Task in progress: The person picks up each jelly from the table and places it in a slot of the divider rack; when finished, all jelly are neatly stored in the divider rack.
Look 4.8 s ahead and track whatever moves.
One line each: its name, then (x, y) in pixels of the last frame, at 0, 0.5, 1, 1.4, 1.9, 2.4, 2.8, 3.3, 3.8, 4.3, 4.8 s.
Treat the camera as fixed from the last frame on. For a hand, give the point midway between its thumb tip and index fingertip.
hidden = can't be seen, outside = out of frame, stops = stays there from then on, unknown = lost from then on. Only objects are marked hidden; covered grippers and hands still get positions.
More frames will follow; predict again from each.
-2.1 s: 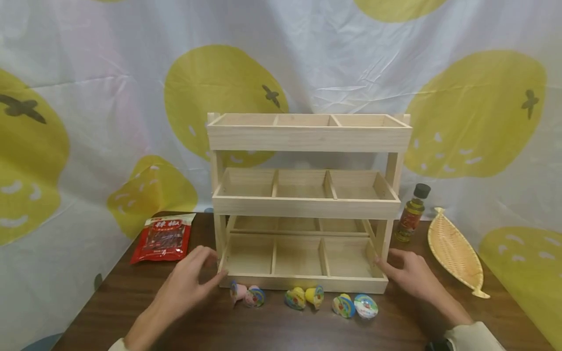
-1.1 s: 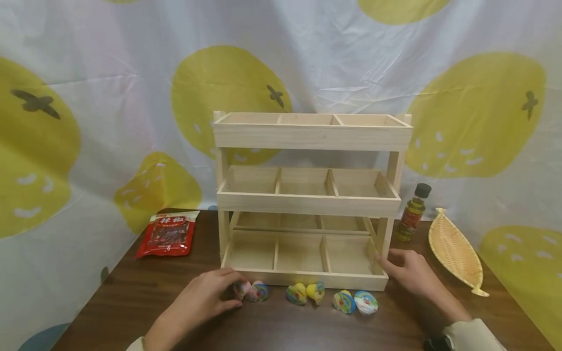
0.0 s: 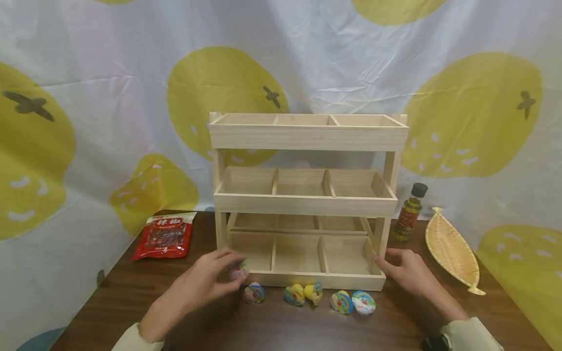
pink jelly cup: (238, 272) (248, 252) hidden hidden hidden hidden (235, 255) stops
pink jelly cup: (254, 292) (254, 292) (254, 292) (254, 292) (254, 292) (254, 292) (254, 292) (257, 294) (257, 294) (255, 285) (258, 252)
left hand: (251, 263) (257, 248) (246, 254) (245, 253) (245, 255) (258, 252) (263, 278) (264, 289) (265, 287) (264, 279) (266, 248)

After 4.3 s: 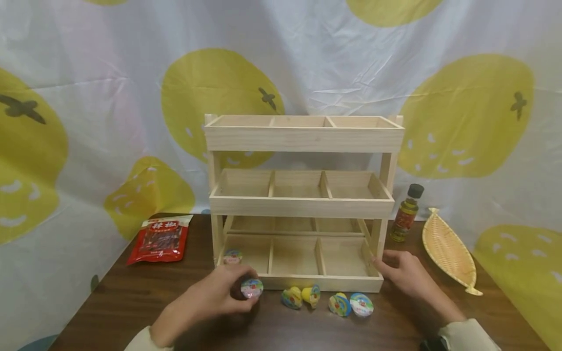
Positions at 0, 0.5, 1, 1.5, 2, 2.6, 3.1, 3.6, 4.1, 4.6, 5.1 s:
pink jelly cup: (252, 289) (255, 255) (253, 254) (252, 258) stops
left hand: (261, 282) (263, 251) (260, 249) (260, 252) (259, 253) (260, 252) (260, 252) (264, 250) (287, 261) (300, 286) (302, 290)

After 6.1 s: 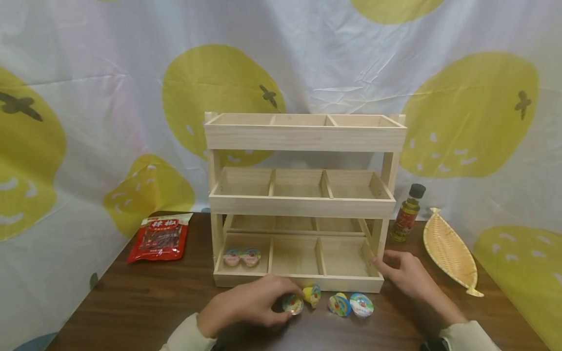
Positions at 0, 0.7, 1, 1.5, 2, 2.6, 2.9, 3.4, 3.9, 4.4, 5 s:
yellow jelly cup: (292, 304) (291, 297) (288, 268) (283, 251) stops
left hand: (301, 299) (299, 293) (300, 267) (295, 247) (295, 251) (291, 253) (290, 253) (290, 254) (298, 254) (310, 274) (314, 296)

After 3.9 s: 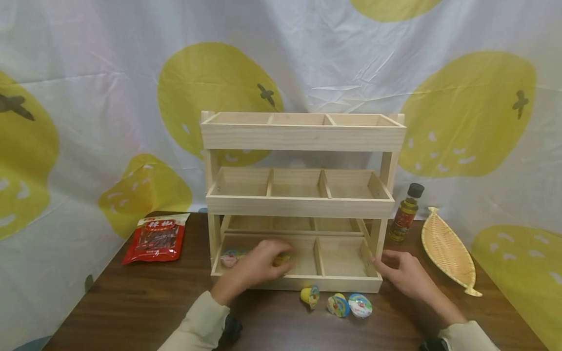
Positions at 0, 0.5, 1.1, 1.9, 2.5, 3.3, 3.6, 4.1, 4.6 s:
yellow jelly cup: (310, 296) (310, 296) (311, 296) (312, 305) (312, 305) (312, 271) (305, 255) stops
left hand: (296, 255) (309, 275) (312, 297) (314, 291) (318, 302) (319, 268) (313, 251) (311, 250) (309, 255)

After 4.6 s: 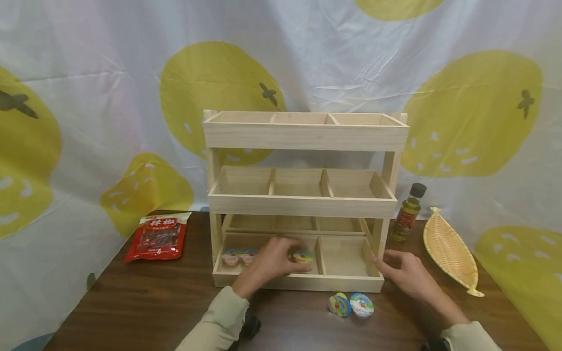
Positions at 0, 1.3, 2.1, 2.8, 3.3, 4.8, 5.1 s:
pale orange jelly cup: (339, 305) (339, 305) (339, 305) (341, 306) (340, 305) (335, 256) (334, 256)
left hand: (310, 254) (305, 251) (331, 270) (343, 295) (345, 300) (341, 250) (340, 251)

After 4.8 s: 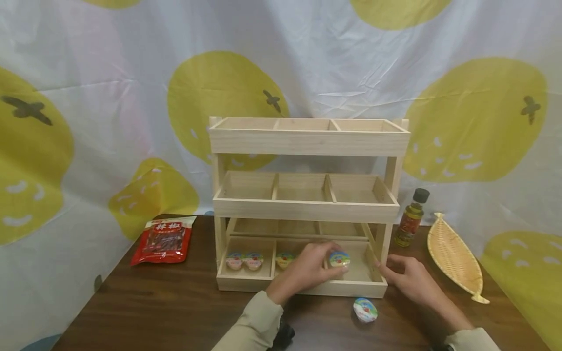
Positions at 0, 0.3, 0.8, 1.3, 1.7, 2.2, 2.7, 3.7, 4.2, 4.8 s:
jelly cup with shiny blue-white lid: (365, 310) (365, 310) (365, 310) (365, 310) (365, 310) (365, 310) (366, 311) (368, 312) (367, 275) (357, 264)
left hand: (344, 255) (343, 256) (342, 260) (339, 259) (340, 261) (341, 260) (368, 296) (374, 307) (371, 270) (363, 261)

